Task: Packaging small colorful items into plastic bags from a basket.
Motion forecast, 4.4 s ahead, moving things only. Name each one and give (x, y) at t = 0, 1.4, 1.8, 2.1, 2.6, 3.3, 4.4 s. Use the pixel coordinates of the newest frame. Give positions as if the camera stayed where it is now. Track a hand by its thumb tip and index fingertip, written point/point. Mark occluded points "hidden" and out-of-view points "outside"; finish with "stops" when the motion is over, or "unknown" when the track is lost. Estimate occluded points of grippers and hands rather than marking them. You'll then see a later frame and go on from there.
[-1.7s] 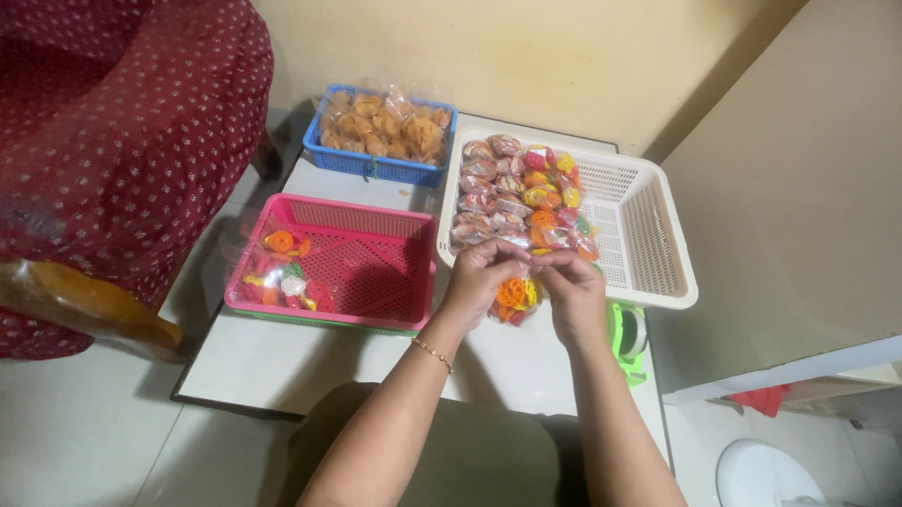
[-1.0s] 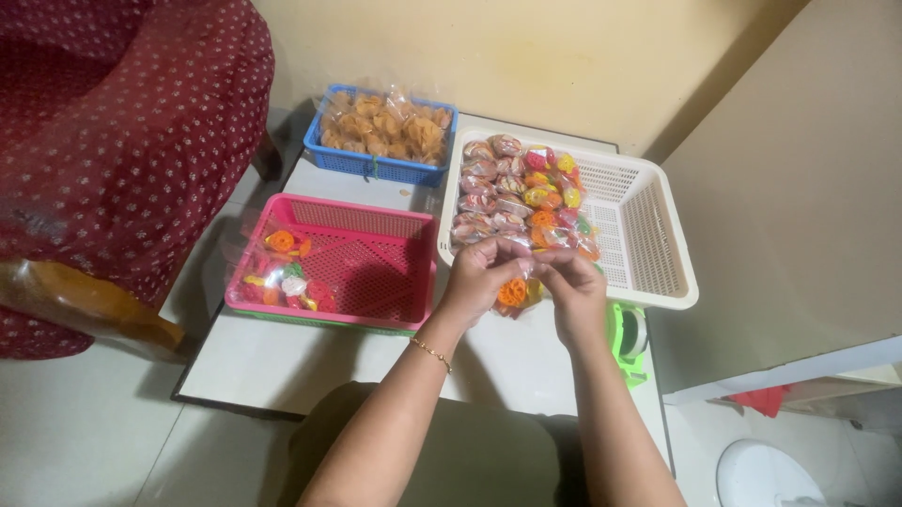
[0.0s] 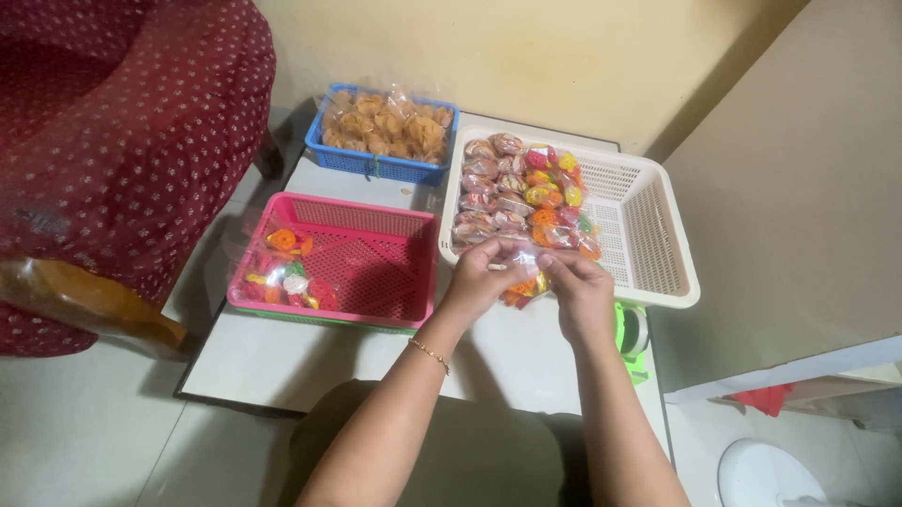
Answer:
clear bag of orange, yellow and red pieces: (521, 282) (514, 282) (514, 281) (517, 275) (519, 259) (524, 260) (543, 267)
left hand: (528, 268)/(526, 244) (508, 262)/(513, 258) (507, 257)/(513, 255) (522, 266)/(512, 257) (535, 266)/(521, 248) (538, 252)/(521, 237) (549, 266)/(533, 245)
right hand: (544, 260)/(545, 257) (536, 269)/(531, 265) (539, 272)/(526, 266) (536, 265)/(538, 254) (537, 265)/(536, 243) (534, 264)/(537, 243) (662, 333)/(668, 337)

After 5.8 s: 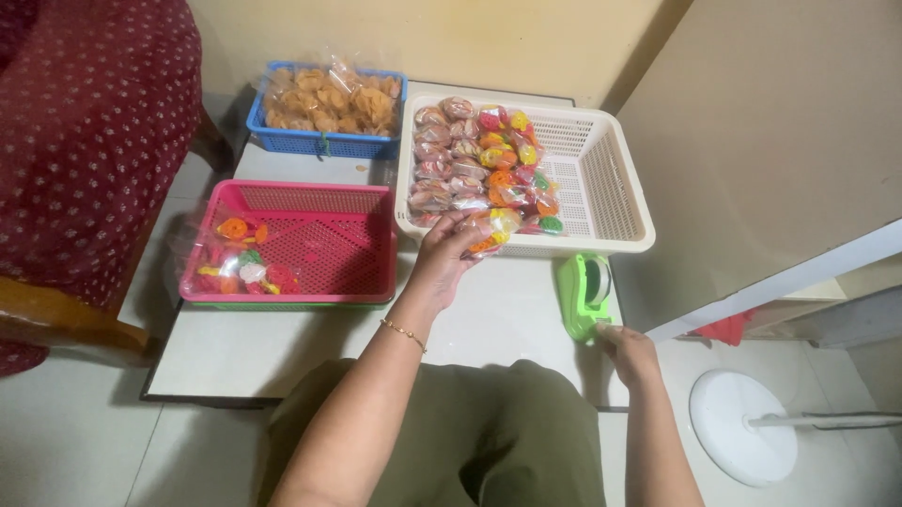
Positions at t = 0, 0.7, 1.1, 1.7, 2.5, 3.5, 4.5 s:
left hand: (491, 226)/(476, 210) (495, 231)/(479, 212) (500, 235)/(479, 208) (507, 244)/(481, 209) (494, 225)/(478, 199) (483, 228)/(474, 210) (469, 225)/(457, 210)
right hand: (602, 325)/(606, 327) (605, 337)/(617, 333) (560, 271)/(564, 254) (510, 244)/(532, 213) (499, 229)/(511, 215) (489, 228)/(497, 206) (484, 247)/(483, 231)

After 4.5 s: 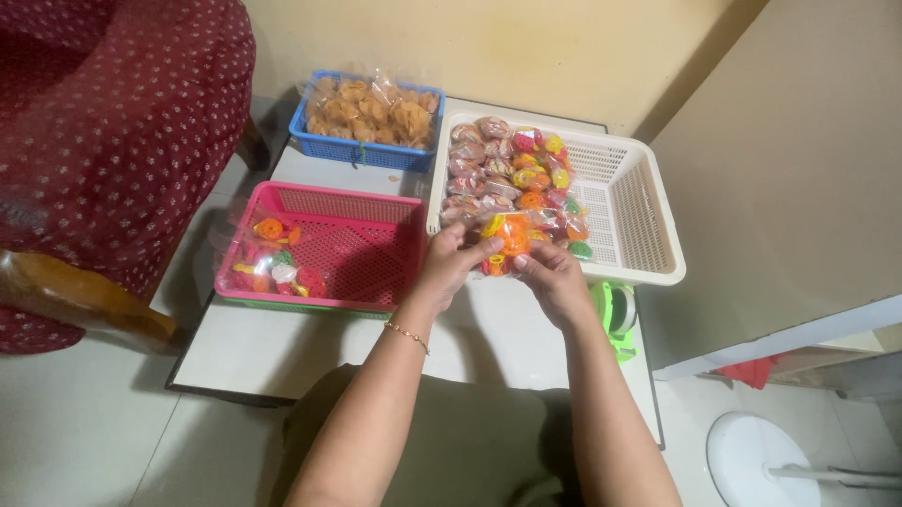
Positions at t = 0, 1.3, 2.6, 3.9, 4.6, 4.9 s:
clear bag of orange, yellow and red pieces: (509, 238) (557, 245) (563, 239) (557, 231) stops
clear bag of red, white, orange and yellow pieces: (290, 277) (290, 277) (290, 277) (272, 277) (302, 265) (375, 257)
left hand: (506, 239)/(493, 223) (553, 248)/(537, 232) (542, 277)/(554, 238) (252, 280)/(250, 275) (299, 254)/(295, 251) (390, 229)/(372, 228)
right hand: (517, 261)/(517, 245) (541, 255)/(557, 219) (554, 266)/(570, 217) (281, 290)/(284, 262) (296, 296)/(311, 252) (377, 288)/(373, 253)

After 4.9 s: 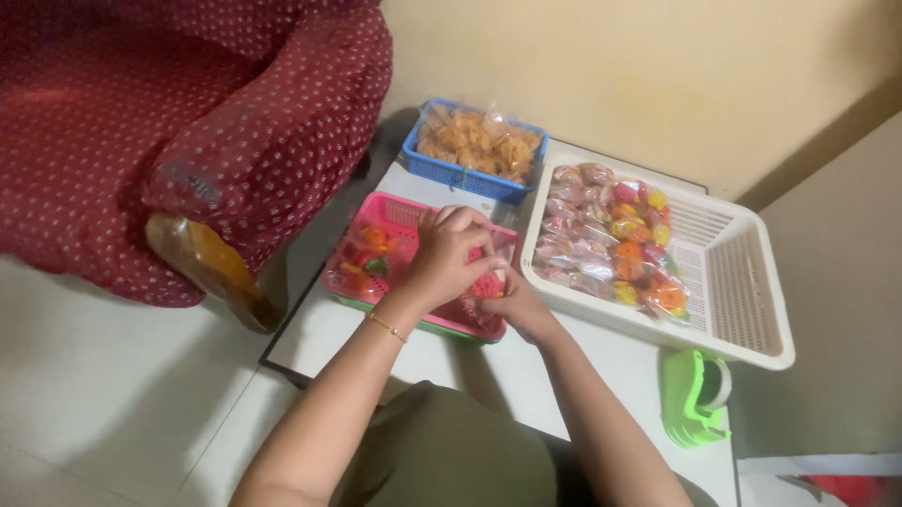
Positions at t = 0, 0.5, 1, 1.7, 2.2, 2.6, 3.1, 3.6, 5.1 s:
clear bag of red, white, orange and yellow pieces: (488, 286) (618, 311) (602, 306) (613, 306) (613, 313) (609, 312) (598, 323) (594, 329) (603, 329)
left hand: (506, 262)/(489, 259) (605, 272)/(604, 257) (594, 273)/(590, 273) (618, 343)/(602, 290) (616, 336)/(607, 300) (613, 304)/(602, 284) (597, 286)/(597, 289) (609, 296)/(599, 296) (599, 296)/(600, 290)
right hand: (476, 314)/(477, 280) (613, 322)/(593, 288) (606, 322)/(599, 314) (643, 280)/(641, 276) (635, 299)/(638, 294) (634, 292)/(632, 286) (606, 301)/(607, 297) (606, 294)/(608, 298) (631, 304)/(635, 275)

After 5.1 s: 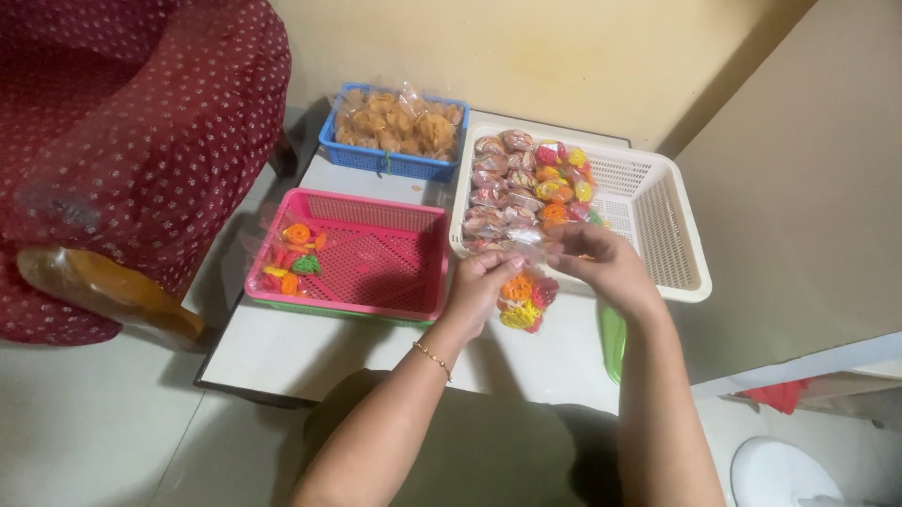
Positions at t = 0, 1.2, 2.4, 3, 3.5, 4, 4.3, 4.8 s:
clear bag of red, white, orange and yellow pieces: (524, 296) (536, 301) (520, 297) (507, 311) stops
left hand: (521, 264)/(522, 257) (544, 273)/(536, 267) (525, 260)/(521, 253) (514, 259)/(515, 251) (508, 254)/(511, 246) (503, 259)/(508, 245) (506, 259)/(512, 246) (516, 261)/(516, 254)
right hand: (549, 267)/(552, 237) (563, 262)/(549, 256) (537, 266)/(538, 267) (518, 280)/(519, 268) (517, 285)/(520, 267) (520, 299)/(509, 287) stops

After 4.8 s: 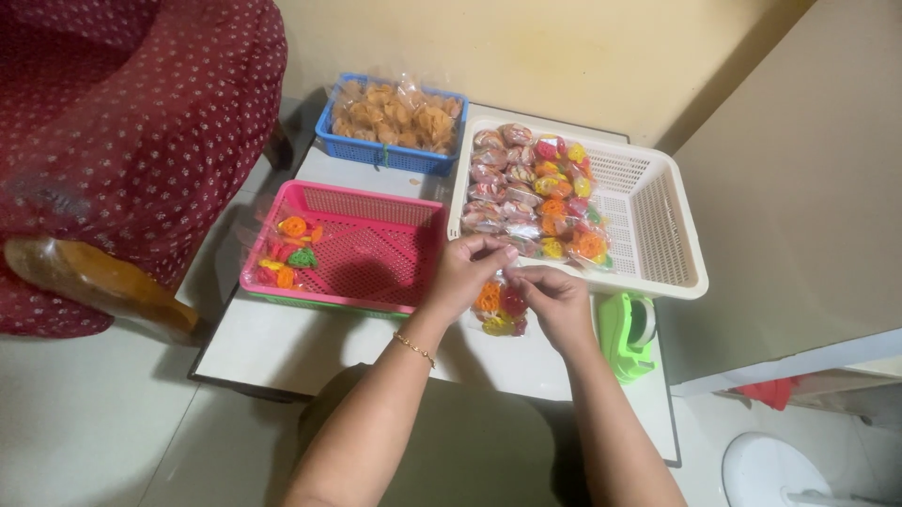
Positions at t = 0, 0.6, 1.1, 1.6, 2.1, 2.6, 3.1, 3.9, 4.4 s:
left hand: (515, 254)/(515, 247) (510, 244)/(510, 245) (521, 252)/(522, 254) (533, 275)/(535, 256) (525, 273)/(529, 261) (523, 270)/(530, 263) (533, 266)/(535, 252) (520, 271)/(528, 262) (529, 262)/(533, 247)
right hand: (516, 286)/(513, 279) (535, 276)/(533, 257) (526, 279)/(527, 269) (530, 272)/(537, 265) (533, 269)/(537, 262) (526, 275)/(532, 271) stops

